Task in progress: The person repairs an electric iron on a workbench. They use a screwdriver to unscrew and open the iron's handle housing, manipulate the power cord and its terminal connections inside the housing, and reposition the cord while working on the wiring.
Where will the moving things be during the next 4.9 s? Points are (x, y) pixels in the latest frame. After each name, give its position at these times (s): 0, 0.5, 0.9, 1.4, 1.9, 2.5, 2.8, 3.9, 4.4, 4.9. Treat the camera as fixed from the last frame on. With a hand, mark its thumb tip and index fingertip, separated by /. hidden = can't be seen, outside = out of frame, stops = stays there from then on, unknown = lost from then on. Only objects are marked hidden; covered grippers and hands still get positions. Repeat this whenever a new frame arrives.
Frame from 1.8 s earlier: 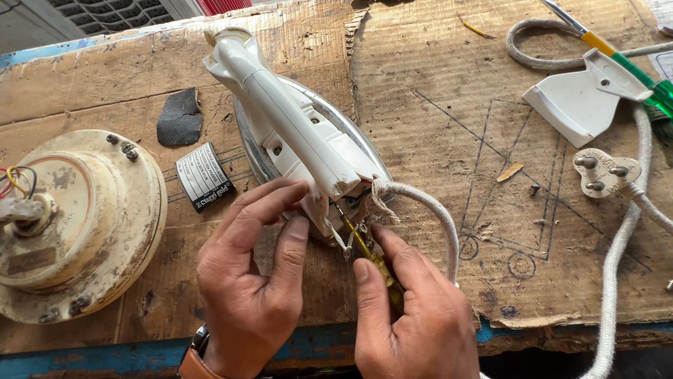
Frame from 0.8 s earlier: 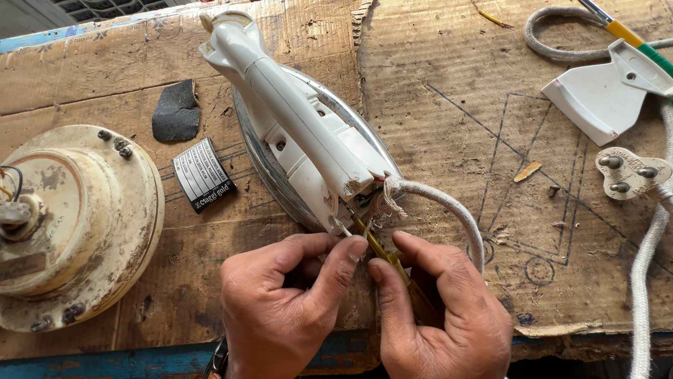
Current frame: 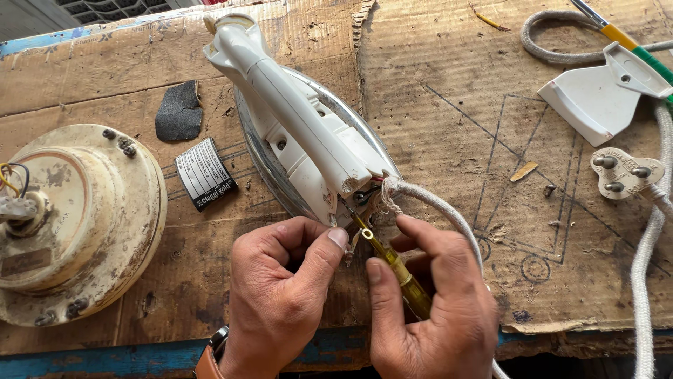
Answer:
yellow tester screwdriver: (395, 265) (393, 263) (395, 268) (394, 268) (395, 266) (483, 290) (440, 264) (421, 256) (456, 282) (455, 282)
white braided power cord with plug: (459, 221) (459, 221) (459, 221) (459, 221) (459, 221) (459, 221) (459, 221) (393, 203) (402, 216) (405, 216)
short sleeved wire with ring terminal: (339, 226) (338, 228) (338, 228) (337, 228) (338, 229) (344, 249) (342, 247) (362, 271) (381, 259) (382, 263)
left hand: (339, 234)/(344, 254) (340, 233)/(344, 256) (340, 234)/(342, 259) (341, 237)/(343, 261) (345, 239)/(344, 264) (339, 267)/(340, 288) (338, 263)/(340, 285) (359, 297)/(348, 303) (376, 281)/(373, 251) (374, 291)/(368, 259)
right hand: (381, 268)/(405, 232) (380, 269)/(401, 233) (373, 264)/(412, 224) (372, 269)/(406, 241) (373, 266)/(407, 232) (420, 280)/(436, 271) (387, 245)/(381, 223) (388, 248)/(373, 221) (396, 260)/(389, 237) (398, 262)/(391, 239)

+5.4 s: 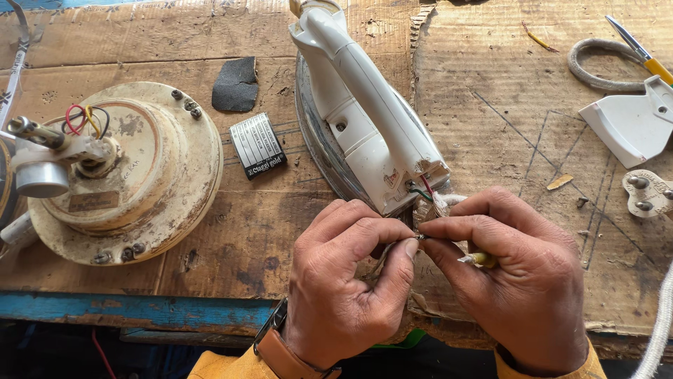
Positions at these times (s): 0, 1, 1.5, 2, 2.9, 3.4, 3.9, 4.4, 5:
yellow tester screwdriver: (480, 259) (457, 262) (495, 234) (510, 273) (499, 319) outside (458, 260) (487, 272) (508, 258)
white braided power cord with plug: (454, 200) (453, 199) (458, 196) (464, 209) (503, 248) (503, 248) (454, 218) (451, 211) (452, 217)
short sleeved wire with ring terminal: (416, 237) (393, 251) (401, 226) (397, 217) (411, 232) (406, 239) (397, 241) (406, 227) (414, 236)
left hand: (409, 244)/(407, 234) (407, 251)/(409, 245) (392, 243)/(395, 243) (379, 227)/(381, 218) (428, 289)/(429, 264) (406, 314)/(426, 301) (381, 264)/(389, 248) (384, 246)/(397, 229) (403, 243)/(402, 223)
right hand: (430, 246)/(432, 224) (434, 244)/(428, 223) (444, 222)/(451, 206) (442, 242)/(450, 221) (415, 304)/(420, 278) (441, 347)/(429, 326) (427, 250)/(423, 210) (443, 249)/(426, 227) (430, 240)/(439, 227)

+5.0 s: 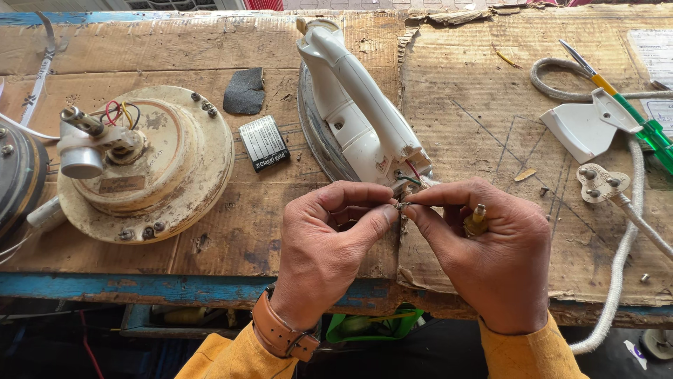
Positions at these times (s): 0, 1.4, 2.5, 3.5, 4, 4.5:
white braided power cord with plug: (429, 183) (431, 186) (498, 311) (493, 314) (486, 306) (487, 312)
short sleeved wire with ring terminal: (400, 202) (405, 202) (416, 216) (406, 204) stops
left hand: (391, 210)/(390, 195) (404, 211)/(394, 193) (407, 225)/(412, 212) (393, 207)/(392, 197) (403, 222)/(401, 210) (395, 213)/(383, 206)
right hand: (413, 210)/(421, 198) (418, 207)/(434, 207) (428, 218)/(433, 209) (413, 212)/(423, 201) (423, 216)/(422, 203) (420, 219)/(428, 200)

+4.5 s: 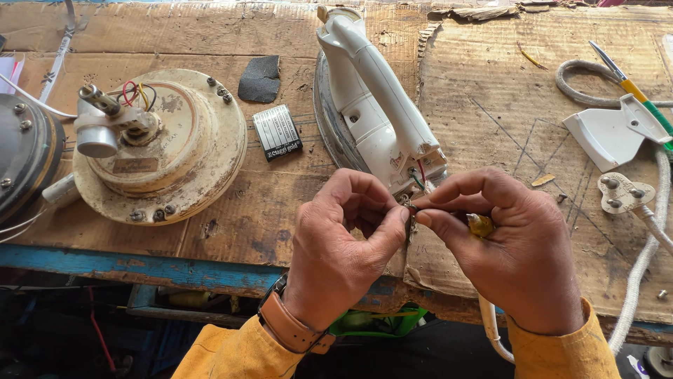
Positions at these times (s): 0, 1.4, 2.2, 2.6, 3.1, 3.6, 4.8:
yellow tester screwdriver: (480, 224) (457, 230) (444, 233) (424, 278) (434, 227) (439, 220) (430, 248)
white braided power cord with plug: (489, 318) (483, 323) (470, 298) (466, 300) (465, 299) (454, 286) (458, 286)
short sleeved wire with ring terminal: (410, 208) (397, 215) (387, 211) (379, 197) (379, 206) (379, 197) (373, 191)
left hand: (401, 212)/(389, 204) (395, 220)/(401, 204) (388, 216)/(393, 233) (388, 217)/(387, 233) (383, 218)/(383, 219) (380, 205)/(384, 222) (380, 212)/(382, 222)
right hand: (427, 220)/(436, 201) (414, 222)/(409, 199) (417, 226)/(400, 198) (421, 249)/(392, 211) (411, 215)/(403, 204) (403, 223)/(394, 178) (403, 225)/(395, 201)

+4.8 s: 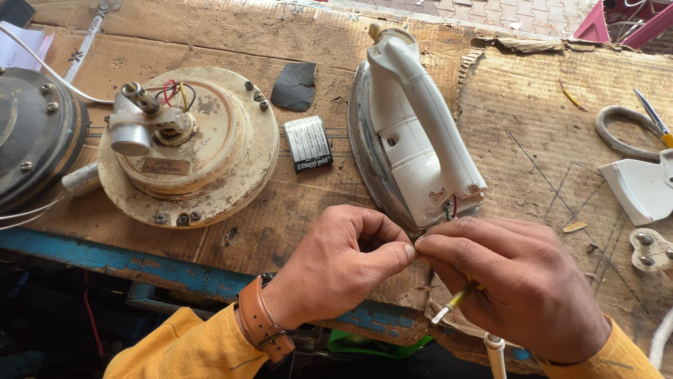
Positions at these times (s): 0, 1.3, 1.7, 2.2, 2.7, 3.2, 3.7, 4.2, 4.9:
yellow tester screwdriver: (457, 298) (477, 331) (485, 305) outside outside outside outside outside (507, 329)
white braided power cord with plug: (496, 356) (511, 367) (513, 364) outside outside outside outside outside (498, 268)
short sleeved wire with ring terminal: (414, 242) (442, 262) (436, 250) (441, 235) (443, 244) (434, 274) (434, 274) (434, 274) (443, 266)
left hand: (407, 251)/(406, 258) (447, 288)/(437, 280) (420, 262)/(420, 245) (413, 260)/(428, 241) (410, 263)/(412, 256) (384, 258)/(391, 247) (411, 344)/(415, 344) (414, 333)/(422, 328) (424, 273)/(427, 258)
right hand: (430, 268)/(426, 245) (479, 306)/(448, 270) (485, 282)/(462, 258) (537, 347)/(534, 321) outside outside outside/(469, 375) (432, 344)/(439, 334) (467, 291)/(469, 280)

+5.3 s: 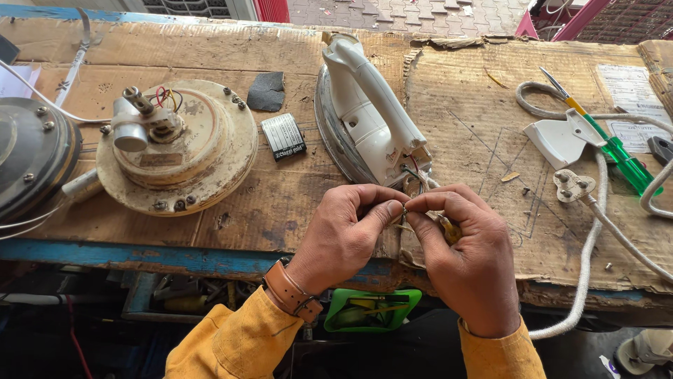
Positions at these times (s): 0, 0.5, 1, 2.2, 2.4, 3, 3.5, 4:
yellow tester screwdriver: (449, 228) (449, 228) (454, 228) (425, 179) (412, 184) (420, 187) (430, 177) (470, 182)
white braided power cord with plug: (431, 183) (428, 187) (428, 183) (565, 284) (562, 275) (554, 235) (565, 237) (463, 174)
left hand: (398, 205)/(409, 201) (389, 212)/(408, 206) (395, 210)/(407, 206) (388, 186)/(382, 125) (385, 183)/(382, 123) (389, 175)/(382, 121) (401, 164)/(384, 97) (393, 164)/(391, 101)
right hand: (413, 214)/(413, 208) (408, 219)/(409, 213) (410, 220)/(410, 203) (416, 178)/(405, 157) (412, 176)/(402, 155) (403, 158)/(423, 160) (413, 164)/(423, 158) (457, 185)/(473, 159)

